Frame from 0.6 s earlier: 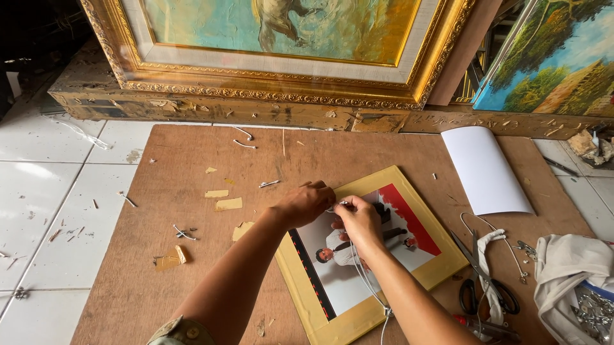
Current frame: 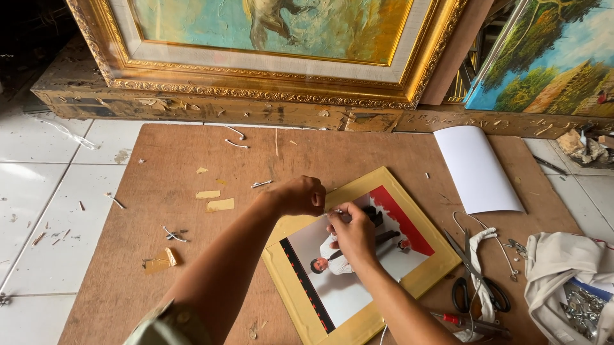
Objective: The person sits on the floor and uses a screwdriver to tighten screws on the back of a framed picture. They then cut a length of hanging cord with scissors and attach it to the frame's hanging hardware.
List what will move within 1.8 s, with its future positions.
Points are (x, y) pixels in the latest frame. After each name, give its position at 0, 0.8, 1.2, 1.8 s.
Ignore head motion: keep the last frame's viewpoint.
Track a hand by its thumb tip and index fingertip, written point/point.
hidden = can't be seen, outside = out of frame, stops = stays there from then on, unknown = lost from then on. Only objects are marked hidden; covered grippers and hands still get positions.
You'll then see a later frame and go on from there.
white hanging cord: (384, 334) (373, 291) stops
small metal hanger: (339, 212) (315, 211) stops
left hand: (319, 214)/(318, 209) (312, 218)/(308, 215) (313, 217)/(309, 214) (304, 207)/(305, 202)
right hand: (329, 215)/(330, 214) (317, 215)/(315, 209) (323, 210)/(327, 200) (325, 218)/(323, 217)

